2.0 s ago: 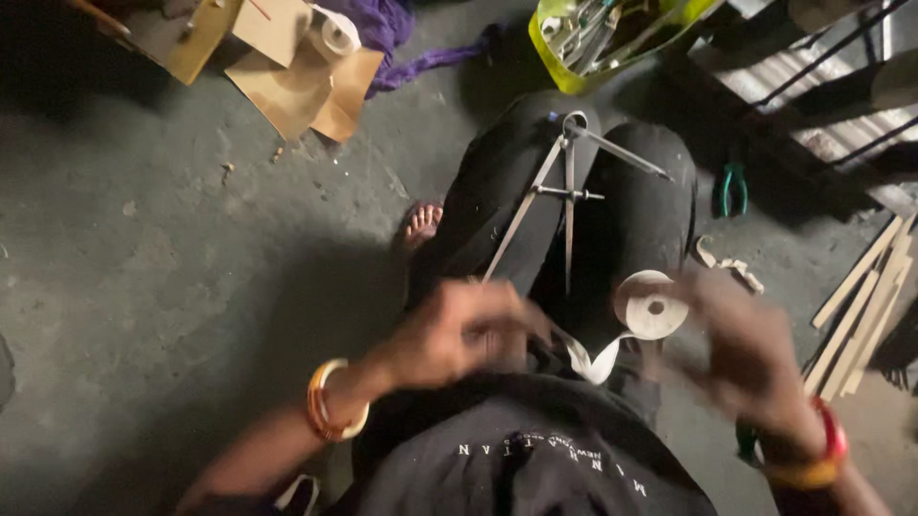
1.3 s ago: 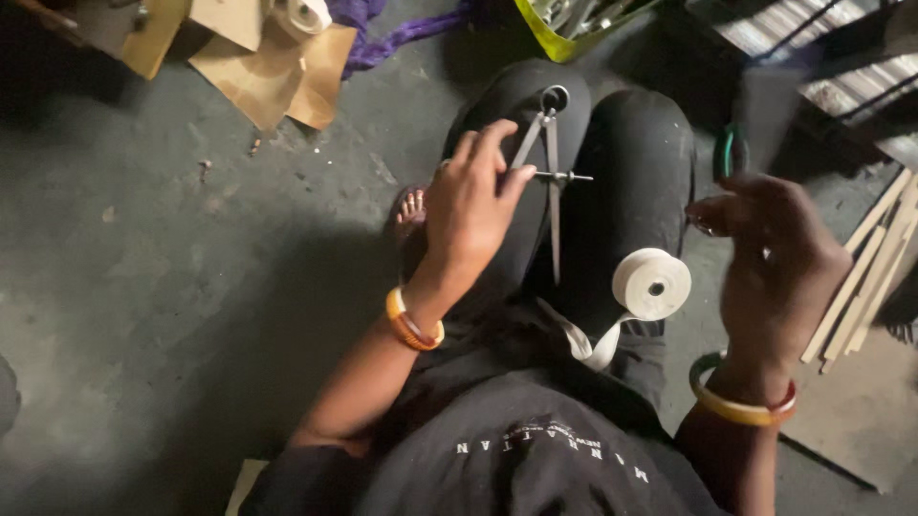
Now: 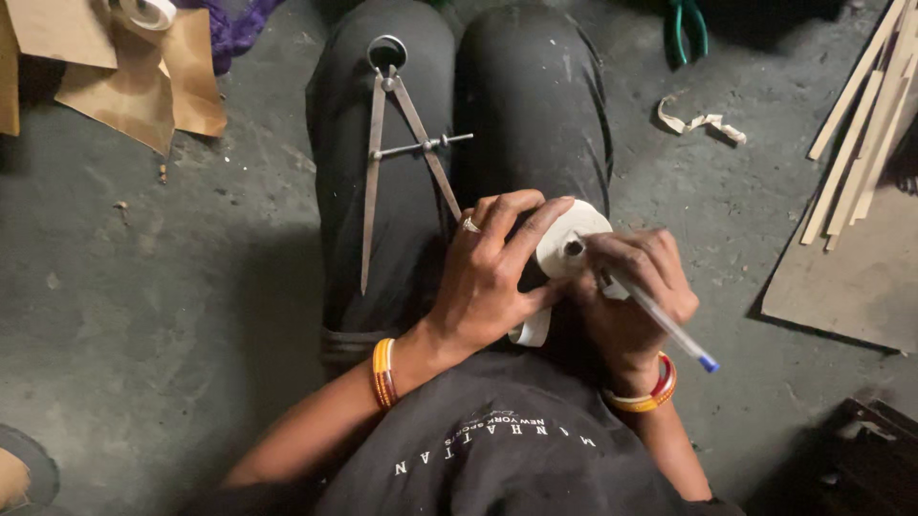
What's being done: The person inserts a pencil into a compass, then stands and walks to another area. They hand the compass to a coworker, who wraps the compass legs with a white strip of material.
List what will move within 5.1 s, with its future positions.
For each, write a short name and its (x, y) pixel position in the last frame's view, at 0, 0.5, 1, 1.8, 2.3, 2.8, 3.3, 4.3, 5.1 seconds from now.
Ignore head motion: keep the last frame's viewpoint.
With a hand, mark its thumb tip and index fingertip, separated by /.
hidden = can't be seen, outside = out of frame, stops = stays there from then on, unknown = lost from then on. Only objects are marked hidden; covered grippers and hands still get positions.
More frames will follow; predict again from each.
metal divider compass: (403, 155) (403, 155) (403, 155) (338, 157) (298, 177) (316, 182) (317, 185) (291, 177) (256, 180)
clear pen with blue end: (648, 307) (662, 327) (686, 292) (571, 250) (361, 229) (360, 235) (358, 247) (348, 241) (323, 239)
left hand: (570, 282)/(566, 200) (574, 287)/(562, 203) (561, 284)/(546, 190) (321, 175)/(328, 139) (275, 200)/(283, 158) (230, 226)/(251, 170) (341, 221)/(285, 165) (327, 213)/(337, 193) (300, 201)/(310, 188)
right hand: (587, 255)/(596, 241) (601, 262)/(608, 249) (631, 259)/(633, 237) (527, 278)/(532, 255) (418, 262)/(412, 243) (408, 269)/(408, 257) (408, 275)/(411, 260) (428, 255)/(418, 270) (413, 273)/(400, 279)

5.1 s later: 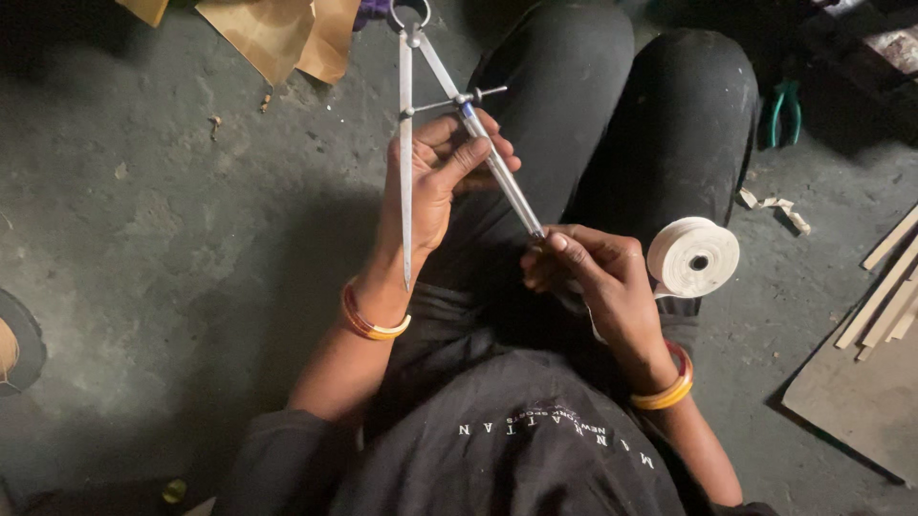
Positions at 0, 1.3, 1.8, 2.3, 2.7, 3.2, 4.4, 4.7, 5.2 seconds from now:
metal divider compass: (436, 112) (469, 146) (461, 150) (474, 151) (468, 154) (457, 148) (480, 120) (483, 127) (478, 143)
clear pen with blue end: (506, 175) (530, 208) (525, 214) (530, 207) (525, 212) (529, 212) (543, 203) (555, 230) (537, 221)
left hand: (488, 137)/(496, 129) (517, 182)/(532, 145) (516, 192)/(524, 152) (516, 182)/(531, 144) (511, 187)/(525, 147) (500, 181)/(518, 147) (526, 203)/(540, 125) (521, 206)/(536, 166) (500, 192)/(513, 171)
right hand: (556, 236)/(531, 242) (546, 258)/(519, 258) (543, 262)/(518, 267) (539, 255)/(529, 270) (536, 260)/(521, 263) (538, 262)/(511, 264) (538, 260)/(523, 262) (573, 251)/(577, 239) (551, 260)/(561, 231)

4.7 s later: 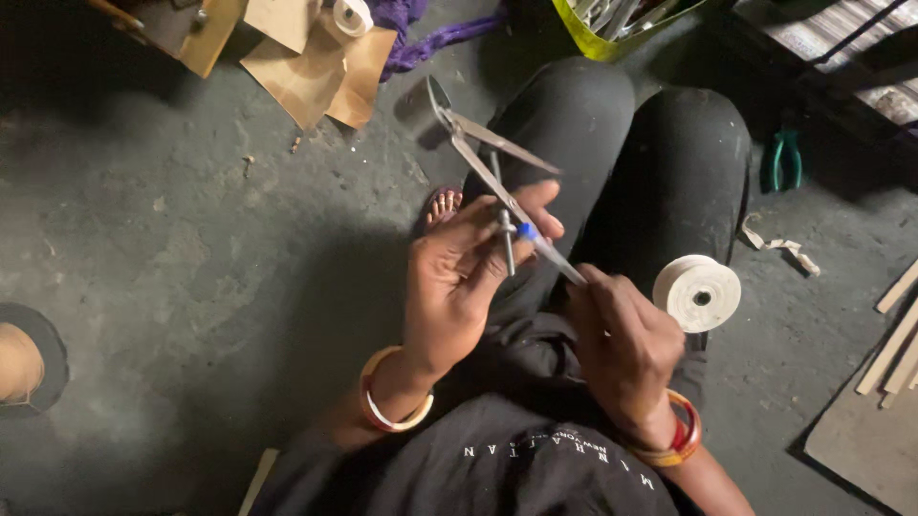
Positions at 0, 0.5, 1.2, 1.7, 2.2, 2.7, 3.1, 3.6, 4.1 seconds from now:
clear pen with blue end: (559, 262) (544, 255) (540, 243) (541, 243) (538, 241) (533, 234) stops
left hand: (528, 240)/(542, 206) (510, 229)/(522, 210) (522, 227)/(533, 211) (523, 227)/(533, 209) (521, 227)/(532, 209) (515, 213)/(526, 205) (506, 198)/(515, 189) (511, 201)/(522, 193) (513, 210)/(525, 195)
right hand: (577, 282)/(581, 272) (557, 292)/(567, 265) (557, 283)/(562, 256) (560, 276)/(553, 261) (558, 282)/(554, 254) (603, 260)/(580, 246) (608, 276)/(586, 257) (570, 279)/(566, 262) (569, 283)/(568, 264)

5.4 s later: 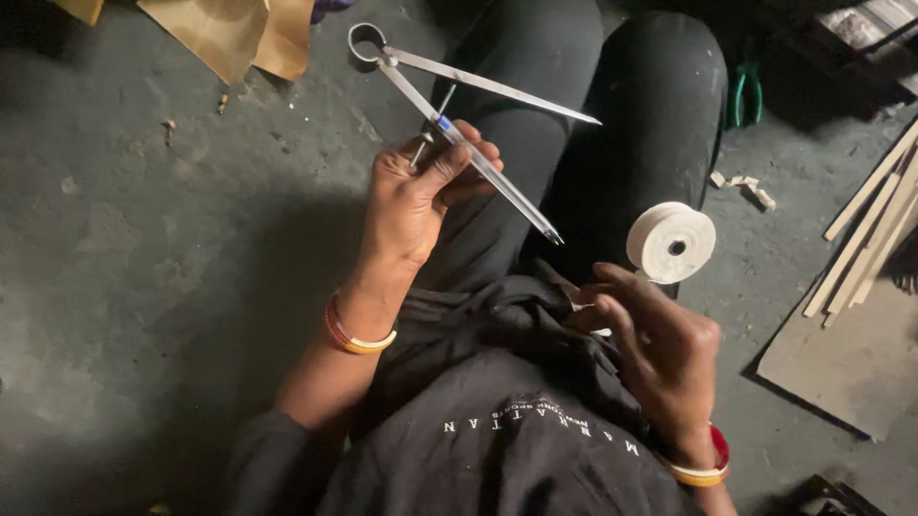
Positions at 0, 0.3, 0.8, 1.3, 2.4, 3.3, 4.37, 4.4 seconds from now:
metal divider compass: (448, 100) (454, 98) (459, 100) (462, 101) (457, 107) (493, 81) outside outside
clear pen with blue end: (501, 182) (503, 181) (506, 185) (508, 186) (509, 189) (563, 173) outside outside
roll of white cloth tape: (673, 244) (673, 244) (678, 242) (677, 244) (586, 336) (533, 299) (715, 161) (717, 156)
left hand: (464, 148)/(471, 138) (467, 149)/(474, 137) (471, 154)/(478, 143) (477, 153)/(478, 144) (478, 159)/(490, 148) (530, 147)/(534, 126) outside outside
right hand: (601, 299)/(602, 269) (690, 263)/(701, 240) (689, 239)/(729, 206) (666, 253)/(720, 200) (665, 375)/(672, 261) (539, 341)/(555, 277) (703, 148)/(698, 133) (706, 144)/(703, 133)

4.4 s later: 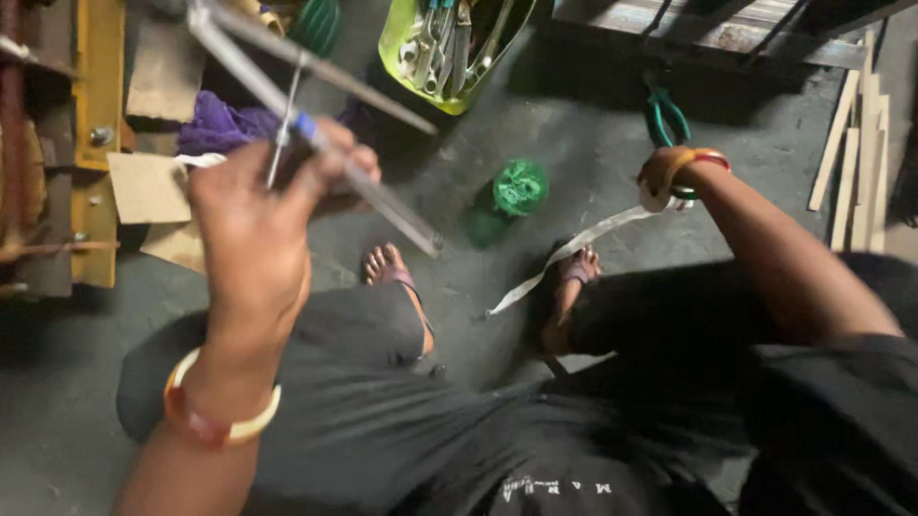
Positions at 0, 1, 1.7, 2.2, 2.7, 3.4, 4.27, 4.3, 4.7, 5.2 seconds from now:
metal divider compass: (294, 86) (311, 95) (341, 111) (339, 82) (424, 46) (554, 138) hidden hidden hidden hidden
clear pen with blue end: (370, 186) (363, 165) (387, 189) (385, 158) (454, 123) (612, 222) hidden hidden hidden hidden
roll of white cloth tape: (658, 196) (628, 194) (582, 187) (573, 196) (565, 210) (828, 326) outside outside hidden hidden
green-handled pliers: (664, 113) (605, 161) (559, 144) (538, 163) (551, 172) (896, 246) hidden hidden hidden hidden
green plastic cup: (519, 188) (519, 188) (519, 188) (518, 194) (526, 210) (765, 224) outside outside outside hidden
left hand: (346, 142)/(349, 129) (349, 150)/(355, 139) (358, 174)/(366, 160) (374, 127)/(379, 114) (445, 94)/(452, 89) (613, 142)/(601, 154) unknown
right hand: (642, 192)/(638, 179) (600, 177)/(609, 169) (548, 166)/(564, 165) (536, 183)/(544, 168) (543, 194)/(558, 193) (855, 243)/(854, 262) outside unknown

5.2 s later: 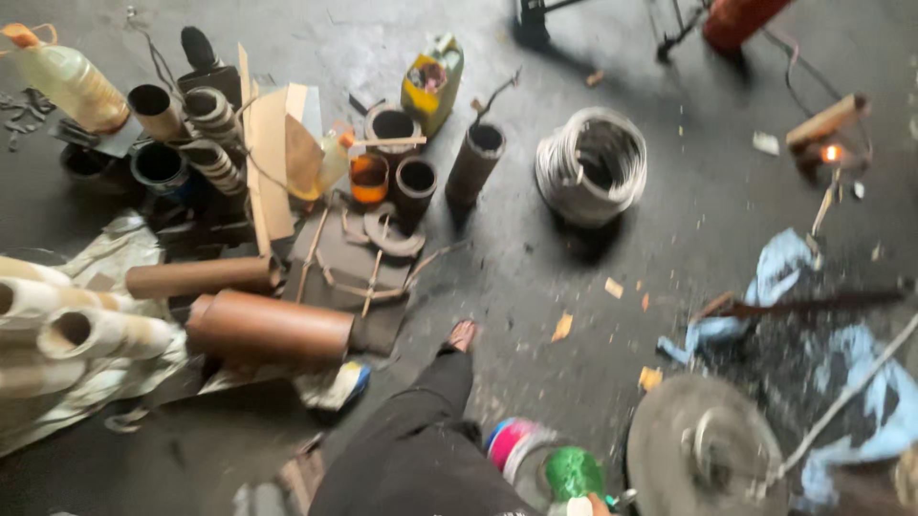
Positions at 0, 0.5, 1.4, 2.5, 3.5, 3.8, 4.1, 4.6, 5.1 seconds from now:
metal divider compass: (305, 292) (431, 141) (440, 7) outside outside outside outside outside outside
clear pen with blue end: hidden hidden (455, 13) outside outside outside outside outside outside
roll of white cloth tape: (579, 507) (609, 257) outside outside outside outside outside outside outside
green-handled pliers: (614, 500) (629, 238) outside outside outside outside outside outside outside
green plastic cup: (574, 474) (665, 234) outside outside outside outside stops
left hand: (244, 456)/(225, 465) (444, 148)/(432, 152) (446, 6)/(443, 10) outside outside outside outside outside outside
right hand: (580, 455)/(590, 478) (650, 235)/(659, 255) outside outside outside outside outside outside outside

